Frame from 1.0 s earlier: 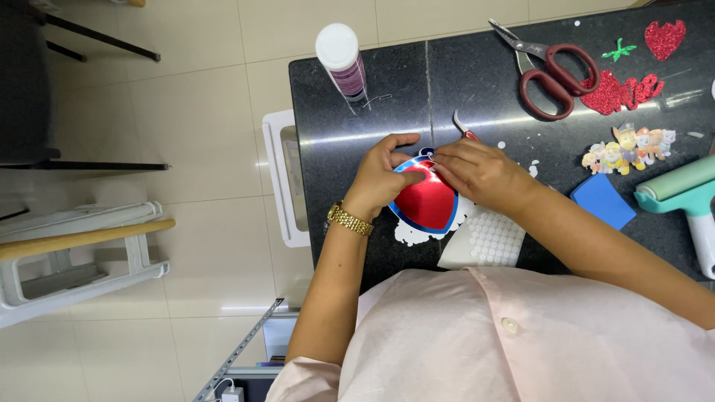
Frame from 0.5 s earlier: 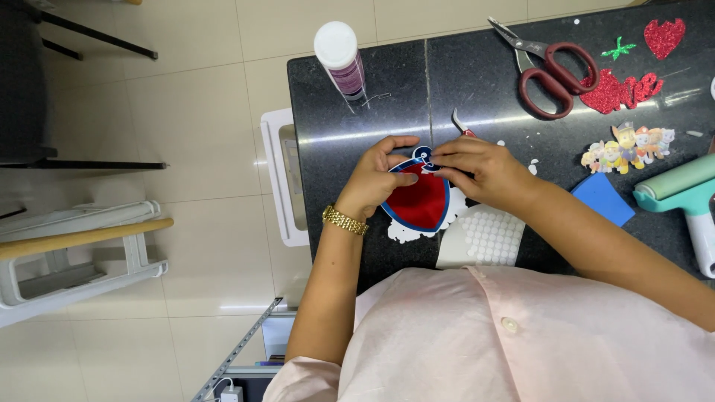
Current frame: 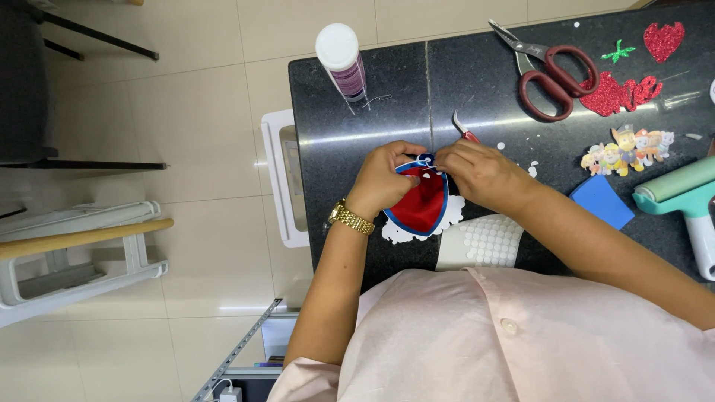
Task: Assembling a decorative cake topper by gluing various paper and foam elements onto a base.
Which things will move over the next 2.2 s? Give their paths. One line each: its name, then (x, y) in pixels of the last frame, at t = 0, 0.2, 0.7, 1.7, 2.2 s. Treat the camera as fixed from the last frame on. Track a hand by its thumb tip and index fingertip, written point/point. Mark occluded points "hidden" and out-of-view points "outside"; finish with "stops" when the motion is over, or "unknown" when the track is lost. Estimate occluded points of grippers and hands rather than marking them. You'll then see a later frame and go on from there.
left hand: (419, 184)/(425, 153) (418, 184)/(427, 154) (413, 185)/(428, 146) (412, 176)/(424, 145) (410, 171)/(418, 147)
right hand: (439, 161)/(440, 169) (438, 158)/(441, 168) (447, 144)/(443, 153) (447, 153)/(438, 142) (435, 159)/(422, 156)

